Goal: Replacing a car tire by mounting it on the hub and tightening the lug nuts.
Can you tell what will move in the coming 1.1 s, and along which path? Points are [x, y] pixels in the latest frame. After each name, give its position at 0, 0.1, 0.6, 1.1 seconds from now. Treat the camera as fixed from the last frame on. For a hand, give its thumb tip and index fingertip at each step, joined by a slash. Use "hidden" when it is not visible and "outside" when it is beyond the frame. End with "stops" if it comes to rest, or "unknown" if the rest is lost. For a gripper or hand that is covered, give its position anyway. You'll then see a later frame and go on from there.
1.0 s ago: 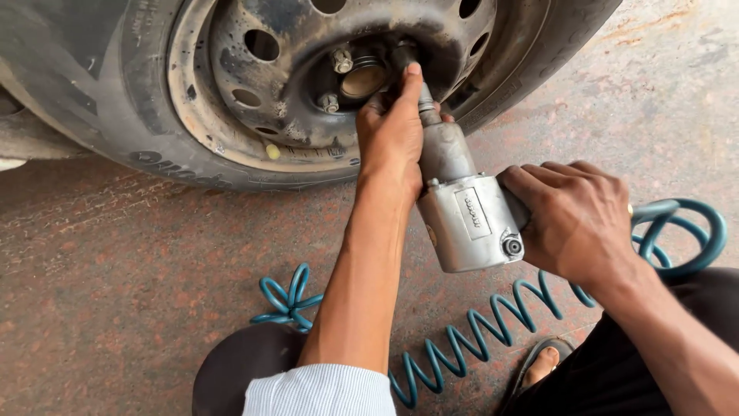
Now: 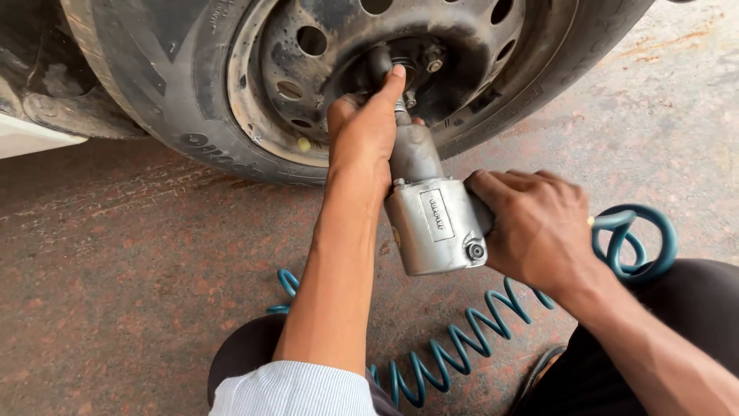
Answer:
silver pneumatic impact wrench: [430, 206] [436, 209] [421, 222] [400, 230]
left hand: [403, 62]/[406, 88] [405, 65]/[403, 91] [368, 95]/[390, 121] [382, 105]/[386, 124]
right hand: [491, 220]/[475, 187] [489, 223]/[477, 195] [461, 244]/[453, 196] [449, 239]/[445, 215]

